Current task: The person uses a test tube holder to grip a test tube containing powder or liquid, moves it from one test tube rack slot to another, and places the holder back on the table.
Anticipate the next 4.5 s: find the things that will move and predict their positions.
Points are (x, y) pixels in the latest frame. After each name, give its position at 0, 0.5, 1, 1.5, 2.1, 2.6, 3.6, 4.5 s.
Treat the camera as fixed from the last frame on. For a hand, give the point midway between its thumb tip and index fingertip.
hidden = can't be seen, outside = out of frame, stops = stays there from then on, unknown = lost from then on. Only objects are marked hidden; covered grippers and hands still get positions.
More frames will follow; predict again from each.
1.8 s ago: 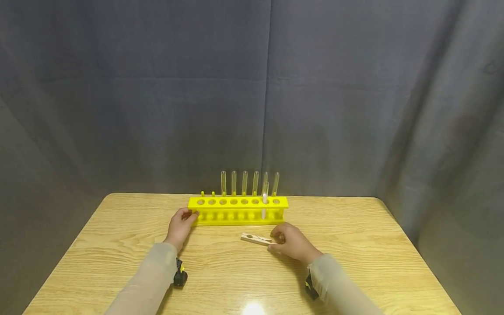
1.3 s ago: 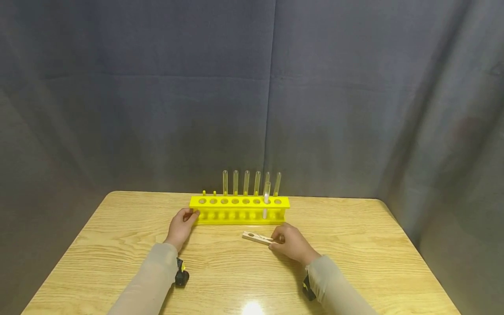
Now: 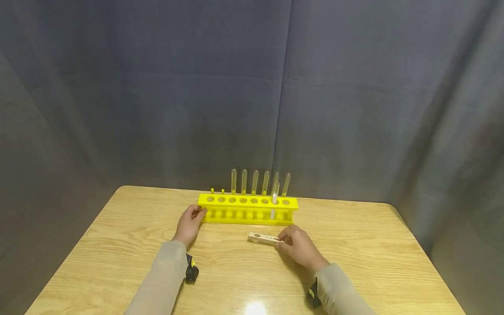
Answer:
wooden test tube holder: (266, 239) (269, 231) (271, 224) (273, 217) (275, 209) (276, 204) (281, 194) (286, 188)
right hand: (276, 238) (279, 230) (281, 223) (282, 218) (285, 209) (286, 206) (292, 199) (295, 193)

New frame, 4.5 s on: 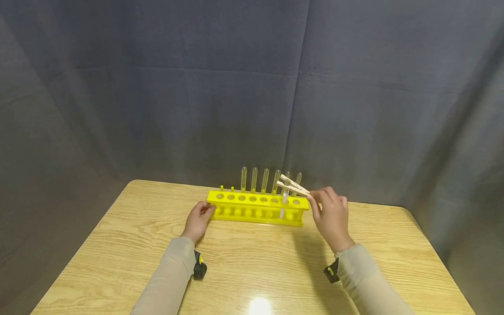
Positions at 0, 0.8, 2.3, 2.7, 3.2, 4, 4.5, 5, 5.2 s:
wooden test tube holder: (297, 188) (297, 187) (299, 190) (299, 194) (297, 201) (296, 203) stops
right hand: (306, 193) (307, 193) (307, 196) (307, 199) (305, 204) (305, 207) stops

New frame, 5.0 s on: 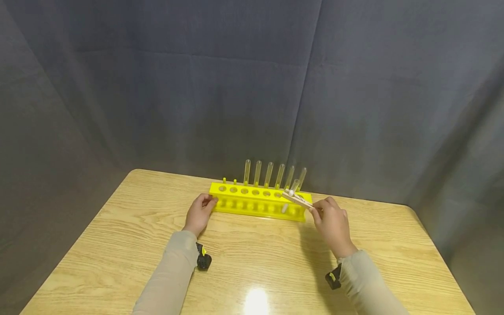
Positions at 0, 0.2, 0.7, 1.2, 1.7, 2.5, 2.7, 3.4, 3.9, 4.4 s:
wooden test tube holder: (302, 201) (301, 202) (299, 201) (299, 201) (299, 200) (303, 196) (303, 194) (304, 188) (303, 185) (298, 183)
glass test tube with white powder: (291, 195) (291, 195) (289, 194) (289, 194) (290, 193) (292, 190) (292, 188) (294, 184) (292, 181) (287, 180)
right hand: (310, 206) (309, 206) (306, 206) (306, 205) (307, 203) (311, 200) (311, 199) (313, 194) (312, 191) (307, 190)

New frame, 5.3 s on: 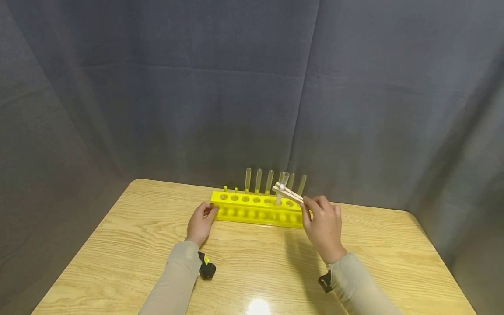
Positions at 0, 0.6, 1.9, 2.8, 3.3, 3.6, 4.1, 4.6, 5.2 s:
wooden test tube holder: (291, 194) (289, 196) (288, 206) stops
glass test tube with white powder: (281, 190) (279, 191) (279, 200) stops
right hand: (301, 200) (297, 201) (296, 210) stops

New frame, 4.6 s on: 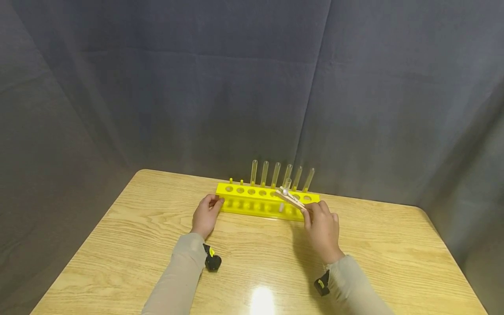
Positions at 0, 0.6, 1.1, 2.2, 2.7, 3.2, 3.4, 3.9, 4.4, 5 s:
wooden test tube holder: (295, 200) (294, 200) (294, 196) (295, 191) (297, 189) (297, 187) (298, 187) (298, 185) (303, 185) (310, 191)
right hand: (302, 206) (303, 206) (303, 204) (305, 199) (306, 196) (307, 196) (307, 195) (307, 195) (312, 196) (318, 201)

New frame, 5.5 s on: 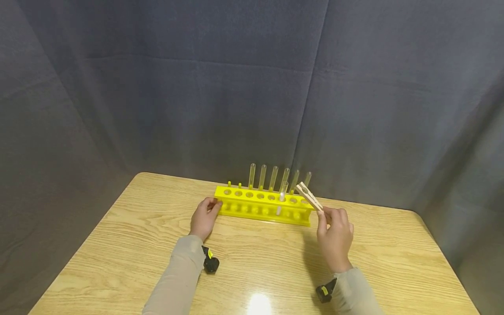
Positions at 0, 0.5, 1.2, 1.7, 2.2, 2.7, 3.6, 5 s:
wooden test tube holder: (312, 199) (317, 203) (325, 204) (331, 208) (333, 212) (332, 217) (325, 225) (324, 229)
right hand: (319, 208) (324, 211) (331, 212) (335, 215) (337, 220) (336, 224) (331, 232) (329, 235)

